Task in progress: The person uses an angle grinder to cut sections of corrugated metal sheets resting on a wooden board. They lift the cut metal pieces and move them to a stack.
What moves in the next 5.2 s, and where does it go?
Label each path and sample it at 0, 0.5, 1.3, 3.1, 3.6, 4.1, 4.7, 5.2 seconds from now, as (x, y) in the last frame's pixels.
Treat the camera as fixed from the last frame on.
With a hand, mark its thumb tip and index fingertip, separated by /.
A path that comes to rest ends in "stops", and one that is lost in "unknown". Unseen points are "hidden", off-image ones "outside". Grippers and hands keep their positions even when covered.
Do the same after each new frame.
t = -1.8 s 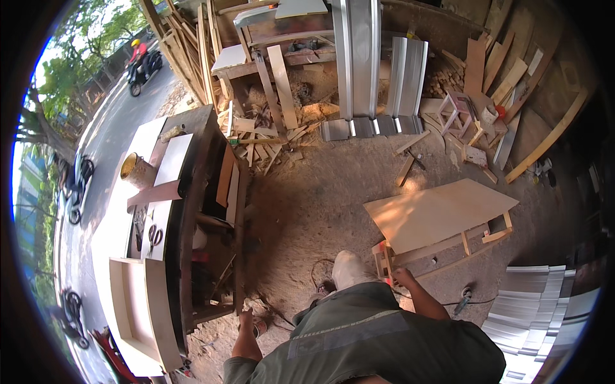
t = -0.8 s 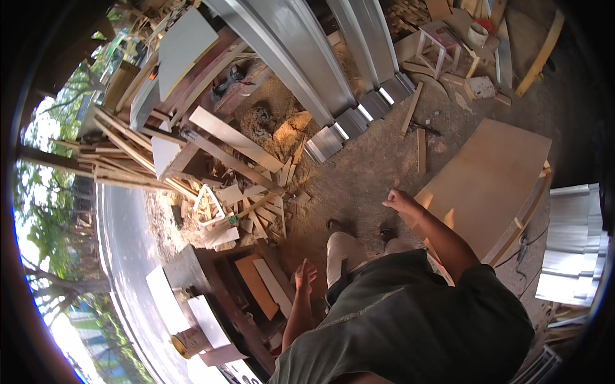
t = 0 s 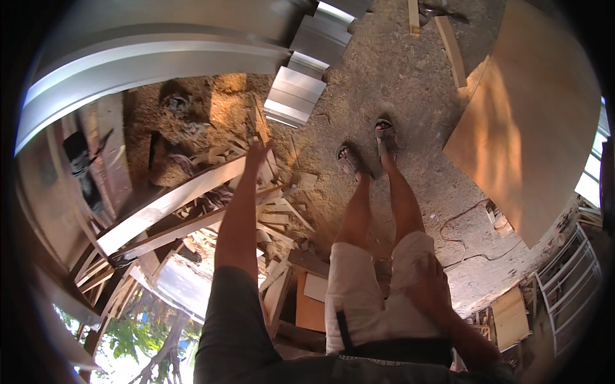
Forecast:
narrow corrugated metal strip: (325, 31) (308, 32) (557, 113) (495, 377) (521, 311) (543, 299) (541, 289) (584, 224)
left hand: (276, 142)/(264, 143) (271, 97)/(254, 93) unknown
right hand: (408, 290)/(421, 259) (416, 282)/(426, 247) unknown

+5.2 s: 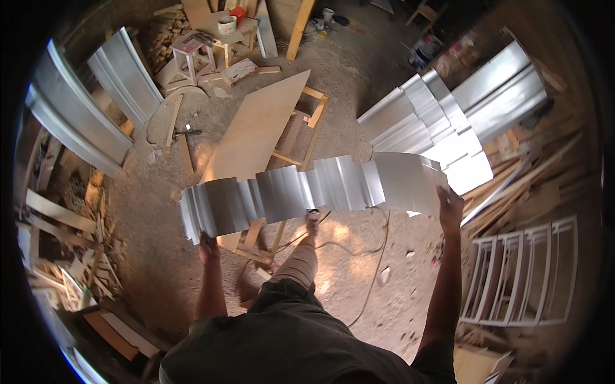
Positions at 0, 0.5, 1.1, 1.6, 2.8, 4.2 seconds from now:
narrow corrugated metal strip: (307, 189) (278, 148) (261, 156) (270, 166) (310, 181) (288, 135)
left hand: (199, 232)/(202, 228) (216, 248)/(214, 250) (208, 259)/(210, 262) (224, 273)/(224, 276) (319, 229)/(322, 237) (314, 148)/(302, 132)
right hand: (440, 189)/(439, 185) (360, 57)/(361, 57) (298, 68)/(299, 69) (306, 78)/(308, 79) (378, 140)/(380, 131) (337, 197)/(345, 195)

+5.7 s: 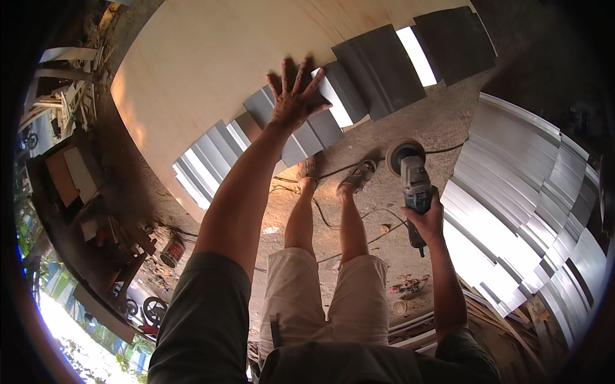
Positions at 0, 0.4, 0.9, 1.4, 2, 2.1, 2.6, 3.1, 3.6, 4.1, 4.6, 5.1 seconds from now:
narrow corrugated metal strip: (338, 96) (344, 95) (350, 98) (342, 94) (331, 90) (328, 91) (328, 95) (326, 93) (324, 91) (326, 91) (330, 93) (334, 94)
corded angle grinder: (415, 187) (366, 167) (382, 164) (371, 175) (385, 159) (386, 156) (377, 178) (419, 123) (414, 134) (467, 121) (461, 125) (414, 200)
left hand: (330, 108)/(325, 71) (328, 97)/(331, 71) (330, 96)/(333, 72) (323, 98)/(326, 74) (314, 98)/(318, 71) stops
right hand: (402, 211)/(420, 188) (367, 192)/(381, 165) (379, 189)/(398, 165) (358, 186)/(369, 169) (380, 158)/(376, 155) (383, 154)/(378, 153) (371, 193)/(371, 175) (409, 142)/(430, 126) (405, 152)/(418, 137) (471, 111)/(458, 114) (465, 122)/(451, 122) (407, 216)/(404, 196)

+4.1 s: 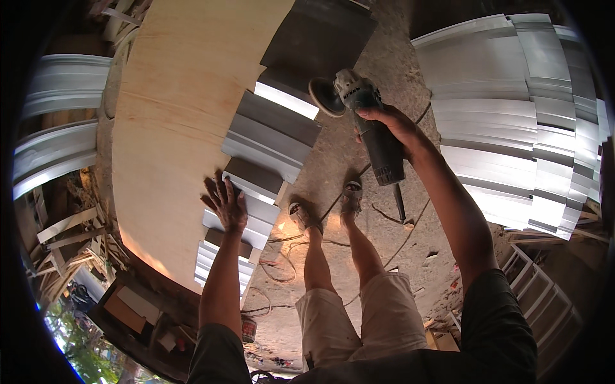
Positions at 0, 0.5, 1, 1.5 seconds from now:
narrow corrugated metal strip: (257, 170) (261, 170) (263, 169) (239, 213)
corded angle grinder: (369, 120) (360, 134) (352, 241) (295, 293)
left hand: (243, 191)/(226, 175) (244, 190)/(229, 174) (250, 186)/(235, 168) (217, 252)/(192, 233)
right hand: (361, 112)/(360, 117) (355, 135)/(353, 136) (347, 262)/(347, 238) (290, 295)/(293, 286)

